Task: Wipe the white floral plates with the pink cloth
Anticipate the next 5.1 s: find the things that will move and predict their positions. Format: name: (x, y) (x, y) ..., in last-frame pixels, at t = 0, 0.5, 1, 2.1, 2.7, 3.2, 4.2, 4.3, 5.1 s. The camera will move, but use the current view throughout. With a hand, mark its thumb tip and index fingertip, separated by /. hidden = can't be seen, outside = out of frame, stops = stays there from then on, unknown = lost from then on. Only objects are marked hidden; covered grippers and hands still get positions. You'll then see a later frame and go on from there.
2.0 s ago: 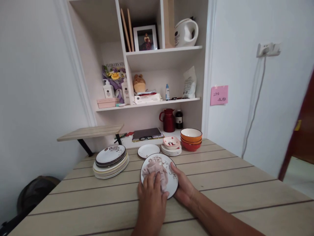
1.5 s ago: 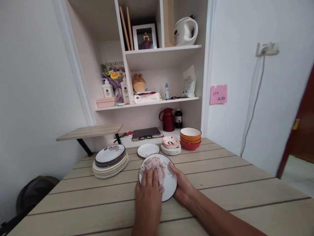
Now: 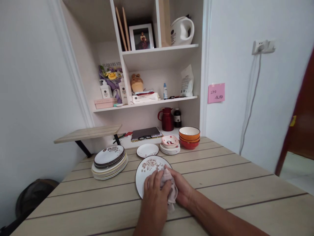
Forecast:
white floral plate with dark rim: (154, 180) (157, 176) (155, 180) (154, 181) (152, 188) (152, 189) (153, 187) stops
pink cloth: (167, 187) (161, 186) (154, 176) (167, 189) (164, 185) (165, 185) (171, 198) (158, 186) (154, 182)
left hand: (167, 190)/(172, 182) (156, 187)/(158, 180) (151, 181)/(154, 171) (160, 189)/(166, 180) (159, 183)/(162, 176) (162, 182)/(165, 178) (169, 194)/(173, 184) (155, 183)/(156, 172) (154, 181)/(152, 171)
right hand: (164, 166)/(158, 173) (166, 164)/(156, 168) (164, 166)/(156, 168) (163, 166)/(154, 173) (161, 168)/(152, 174) (161, 169)/(153, 177) (163, 167)/(156, 179) (163, 167)/(154, 175) (163, 167)/(154, 172)

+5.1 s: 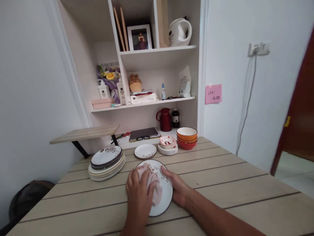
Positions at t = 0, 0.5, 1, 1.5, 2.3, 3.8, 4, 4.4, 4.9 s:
white floral plate with dark rim: (152, 187) (155, 187) (156, 188) (153, 185) (149, 180) (153, 183) (148, 180) (158, 189) (155, 186)
pink cloth: (151, 183) (151, 189) (151, 189) (142, 182) (151, 178) (154, 172) (153, 179) (152, 172) (149, 180)
left hand: (151, 181)/(149, 171) (131, 171)/(128, 165) (144, 176)/(155, 174) unknown
right hand: (160, 167)/(151, 173) (163, 165)/(152, 171) (162, 165)/(156, 171) (152, 188)/(145, 174) (156, 193)/(145, 181) (161, 181)/(153, 171) (161, 189)/(151, 183) (157, 181)/(149, 175) (156, 191)/(147, 185)

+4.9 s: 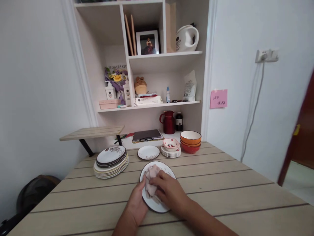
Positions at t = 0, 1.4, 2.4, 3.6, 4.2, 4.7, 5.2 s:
white floral plate with dark rim: (158, 187) (163, 192) stops
pink cloth: (152, 180) (153, 177) (155, 172) (154, 184) (157, 191) (164, 182) (155, 180)
right hand: (159, 192)/(151, 185) (159, 187)/(151, 182) (161, 179)/(155, 173) (161, 195)/(153, 189) (166, 201)/(156, 194) (169, 186)/(164, 181) (161, 187)/(153, 178)

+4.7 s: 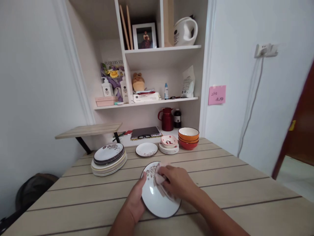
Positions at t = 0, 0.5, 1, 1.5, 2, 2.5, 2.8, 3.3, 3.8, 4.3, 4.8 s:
pink cloth: (162, 178) (153, 176) (153, 188) (164, 188) (153, 182) (153, 193) (156, 180) (151, 182) (155, 193) (159, 178) (152, 179)
right hand: (166, 183)/(161, 178) (158, 183)/(151, 174) (159, 196)/(150, 188) (167, 187)/(163, 181) (157, 184)/(152, 178) (158, 193)/(150, 187) (160, 182)/(156, 176) (156, 185)/(151, 179) (162, 194)/(154, 187) (167, 181)/(159, 178) (157, 180)/(152, 175)

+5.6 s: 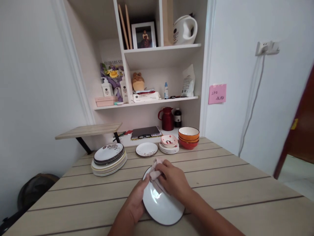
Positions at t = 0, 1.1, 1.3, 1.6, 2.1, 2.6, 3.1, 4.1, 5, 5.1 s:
white floral plate with dark rim: (163, 194) (164, 197) (162, 194) (165, 198) (164, 197) (166, 200) (166, 199) (166, 200) stops
pink cloth: (157, 174) (158, 194) (152, 187) (158, 182) (154, 188) (167, 193) (157, 180) (159, 179) (162, 185) (166, 192)
left hand: (152, 176)/(158, 176) (153, 176)/(159, 177) (151, 174)/(158, 178) (154, 176)/(160, 177) (152, 175)/(159, 178) (154, 176)/(161, 180) (153, 176)/(159, 178) (154, 176)/(160, 179) stops
right hand: (161, 177)/(156, 173) (164, 195)/(158, 191) (156, 187)/(151, 183) (166, 185)/(160, 180) (158, 186)/(152, 183) (170, 190)/(164, 186) (162, 178)/(157, 176) (163, 178)/(158, 175) (168, 183)/(161, 180) (170, 190)/(163, 187)

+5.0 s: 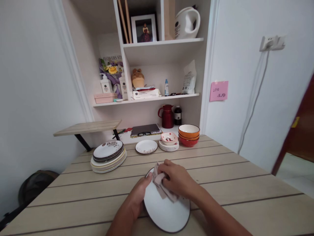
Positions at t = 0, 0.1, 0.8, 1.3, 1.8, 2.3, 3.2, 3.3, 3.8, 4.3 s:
white floral plate with dark rim: (166, 198) (167, 198) (164, 192) (156, 182) (156, 182) (159, 185) (160, 186) (160, 187) (160, 187) (163, 190)
pink cloth: (161, 182) (166, 189) (161, 175) (151, 174) (154, 188) (155, 173) (152, 180) (153, 173) (156, 189) (166, 186)
left hand: (154, 173)/(162, 178) (154, 173)/(161, 177) (152, 172)/(158, 174) (147, 170)/(154, 168) (146, 169)/(154, 169) (148, 169)/(155, 170) (149, 170)/(155, 170) (150, 170)/(156, 171) (150, 171)/(156, 171) (151, 171)/(158, 173)
right hand: (167, 180)/(161, 177) (170, 187)/(163, 184) (166, 175)/(160, 173) (155, 190)/(148, 173) (162, 197)/(154, 190) (163, 180)/(154, 172) (155, 188)/(151, 183) (157, 181)/(153, 176) (161, 199)/(155, 191) (168, 191)/(164, 183)

